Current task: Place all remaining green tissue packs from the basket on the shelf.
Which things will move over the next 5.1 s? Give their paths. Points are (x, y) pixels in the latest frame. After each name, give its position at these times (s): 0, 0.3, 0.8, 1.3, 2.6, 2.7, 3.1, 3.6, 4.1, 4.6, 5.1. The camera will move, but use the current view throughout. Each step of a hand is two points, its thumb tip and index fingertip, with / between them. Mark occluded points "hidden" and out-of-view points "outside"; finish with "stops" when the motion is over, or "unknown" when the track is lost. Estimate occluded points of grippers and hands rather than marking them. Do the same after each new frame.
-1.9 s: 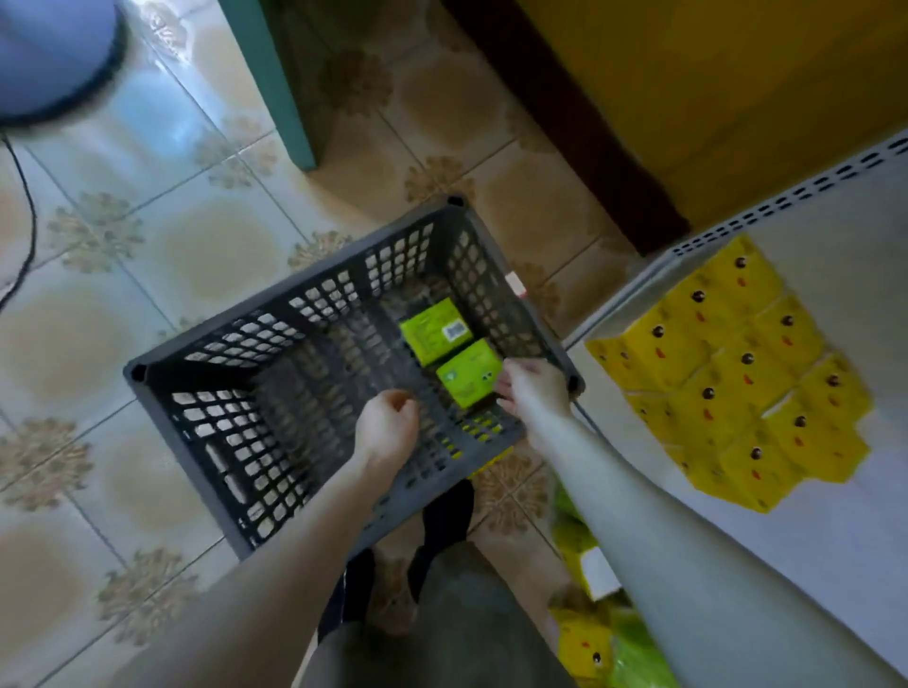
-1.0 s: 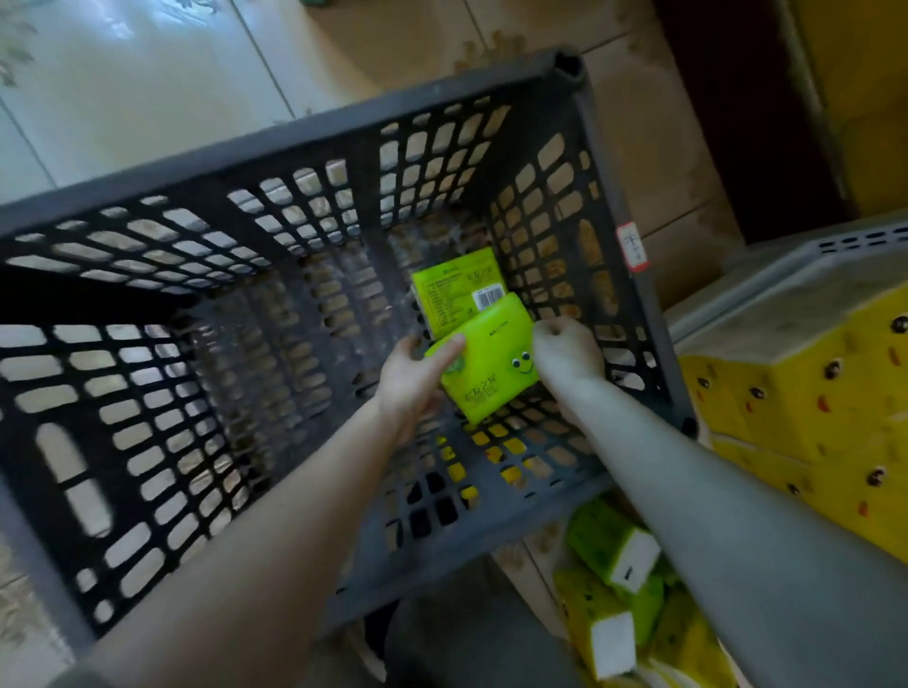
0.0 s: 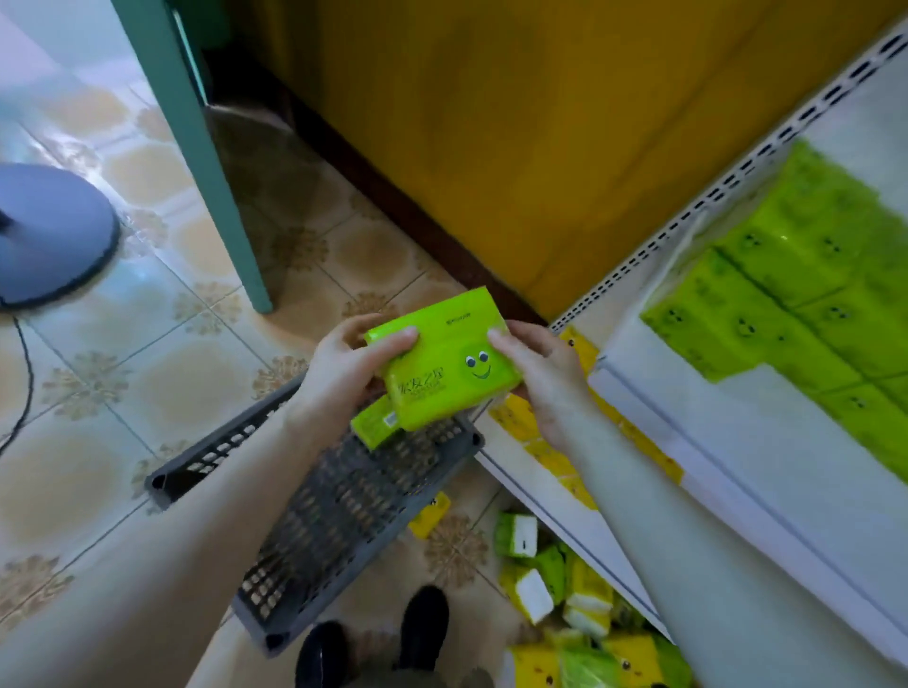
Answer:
green tissue pack: (443, 357) (637, 341) (781, 301) (756, 292) hidden hidden hidden hidden (722, 286) stops
green tissue pack: (375, 423) (375, 423) (375, 423) (375, 423) (375, 423) (375, 423) (377, 422) (362, 424) (360, 444) (557, 462) (812, 469)
left hand: (427, 337)/(397, 320) (592, 322)/(590, 323) (758, 276)/(736, 236) (704, 281)/(703, 277) (349, 448)/(348, 447) (353, 446)/(351, 445) (365, 439)/(369, 431) (319, 411)/(333, 424) (316, 417)/(305, 414) (501, 437)/(487, 439) (773, 440)/(737, 422)
right hand: (486, 333)/(486, 325) (701, 348)/(701, 343) (827, 334)/(820, 319) (832, 320)/(797, 316) (404, 433)/(401, 433) (400, 429)/(400, 430) (396, 409)/(399, 415) (406, 387)/(400, 405) (392, 388)/(382, 407) (637, 418)/(618, 437) (841, 494)/(830, 471)

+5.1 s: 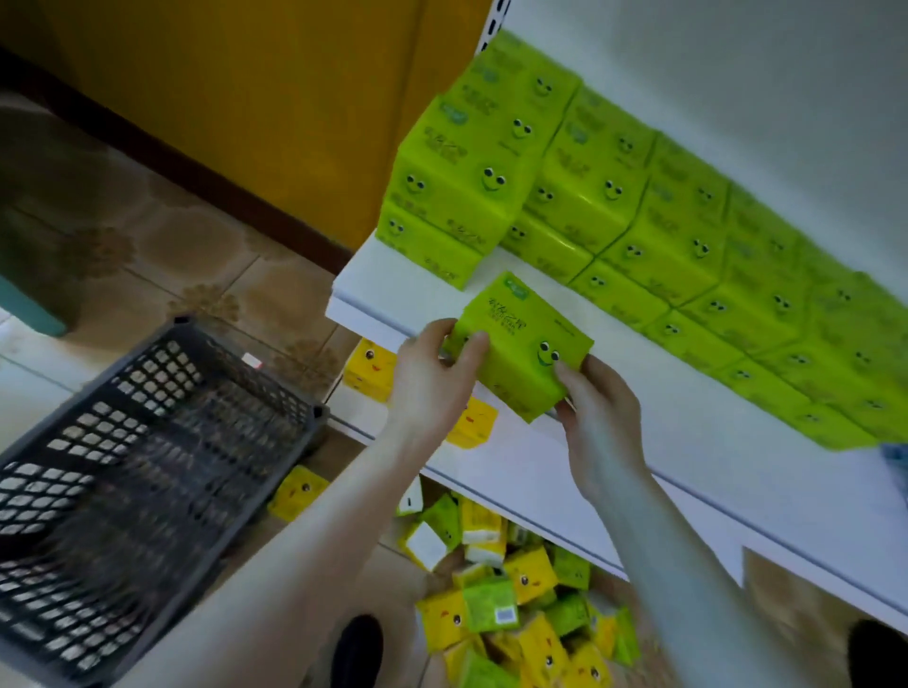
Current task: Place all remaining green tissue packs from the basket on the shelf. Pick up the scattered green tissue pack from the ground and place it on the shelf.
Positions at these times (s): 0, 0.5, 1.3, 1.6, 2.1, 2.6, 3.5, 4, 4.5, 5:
green tissue pack: (521, 345) (532, 277) stops
green tissue pack: (490, 604) (490, 604) (490, 604) (490, 604) (490, 604) (490, 604) outside outside outside (747, 532)
left hand: (478, 326)/(462, 319) (495, 286)/(468, 287) (481, 365)/(493, 351) (452, 527)/(456, 529) outside outside (539, 676)/(513, 679) outside outside (718, 483)/(680, 498)
right hand: (551, 362)/(550, 345) (555, 300)/(552, 303) (588, 351)/(572, 360) (618, 543)/(606, 542) outside outside outside outside outside (831, 586)/(765, 592)

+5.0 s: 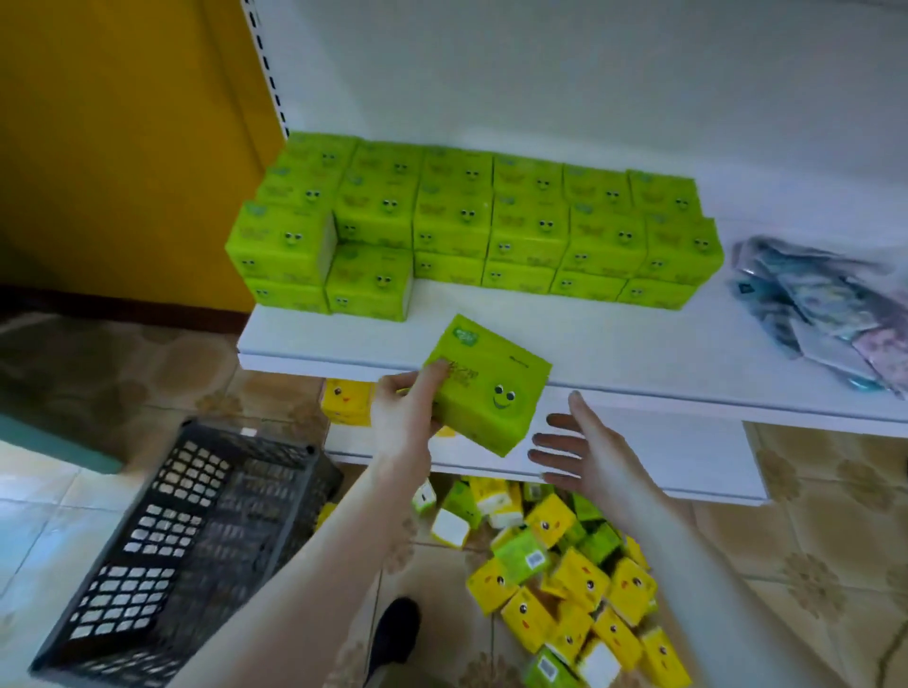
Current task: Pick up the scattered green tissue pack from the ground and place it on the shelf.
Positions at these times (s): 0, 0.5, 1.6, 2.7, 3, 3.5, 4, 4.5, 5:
green tissue pack: (487, 383) (387, 272) (365, 252) stops
green tissue pack: (522, 556) (522, 556) (522, 556) (530, 557) (523, 560) (558, 559) (619, 554) (625, 463) (516, 346)
left hand: (446, 360)/(426, 378) (343, 264)/(344, 278) (484, 357)/(489, 360) (533, 537)/(524, 528) (532, 526)/(528, 535) (563, 521)/(546, 530) (618, 523)/(607, 518) (591, 442)/(543, 424) (478, 346)/(456, 352)
right hand: (565, 395)/(540, 419) (417, 273)/(420, 281) (521, 354)/(515, 355) (558, 568)/(555, 572) (542, 554)/(536, 558) (587, 556)/(575, 562) (670, 549)/(659, 559) (679, 456)/(661, 458) (560, 355)/(551, 356)

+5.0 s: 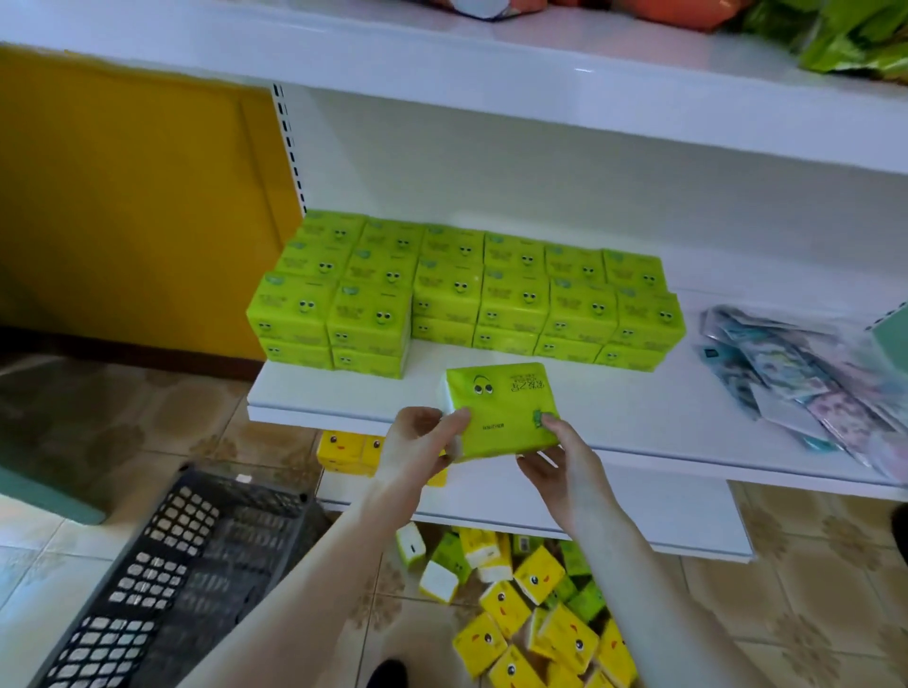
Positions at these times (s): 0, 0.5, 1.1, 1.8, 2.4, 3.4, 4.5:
green tissue pack: (499, 410) (453, 360) (445, 348) (432, 353) (448, 357) stops
left hand: (466, 411)/(448, 414) (432, 376)/(418, 373) (439, 368)/(428, 380) (438, 375)/(436, 396) (432, 377)/(437, 383) outside (569, 649)/(563, 664)
right hand: (537, 419)/(530, 419) (491, 377)/(486, 380) (464, 367)/(465, 373) (464, 382)/(459, 384) (473, 379)/(469, 365) outside outside

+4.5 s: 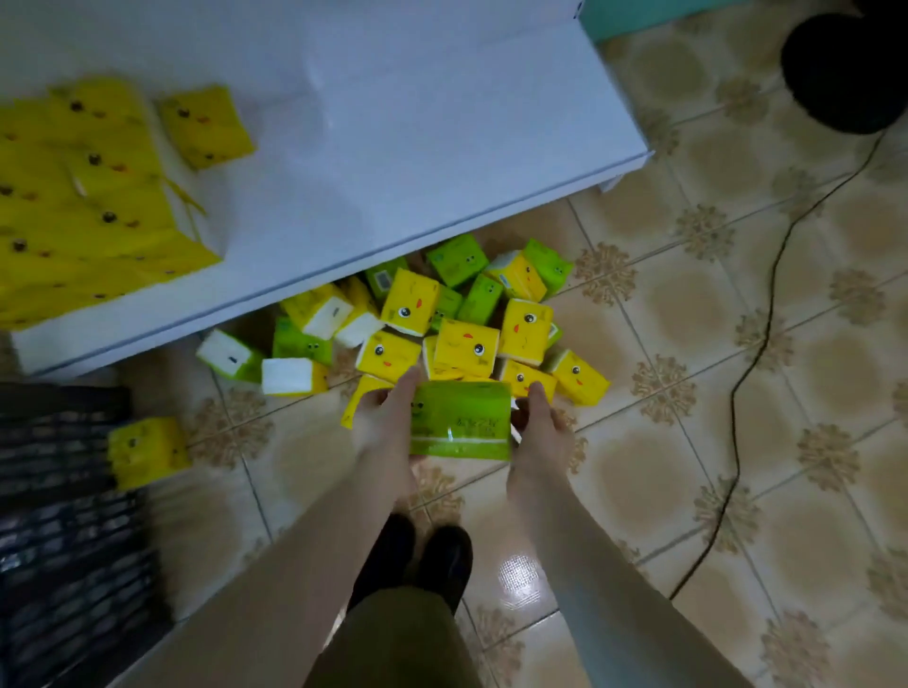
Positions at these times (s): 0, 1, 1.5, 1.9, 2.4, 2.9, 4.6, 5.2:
green tissue pack: (548, 265) hidden hidden hidden hidden hidden (550, 270) (615, 238)

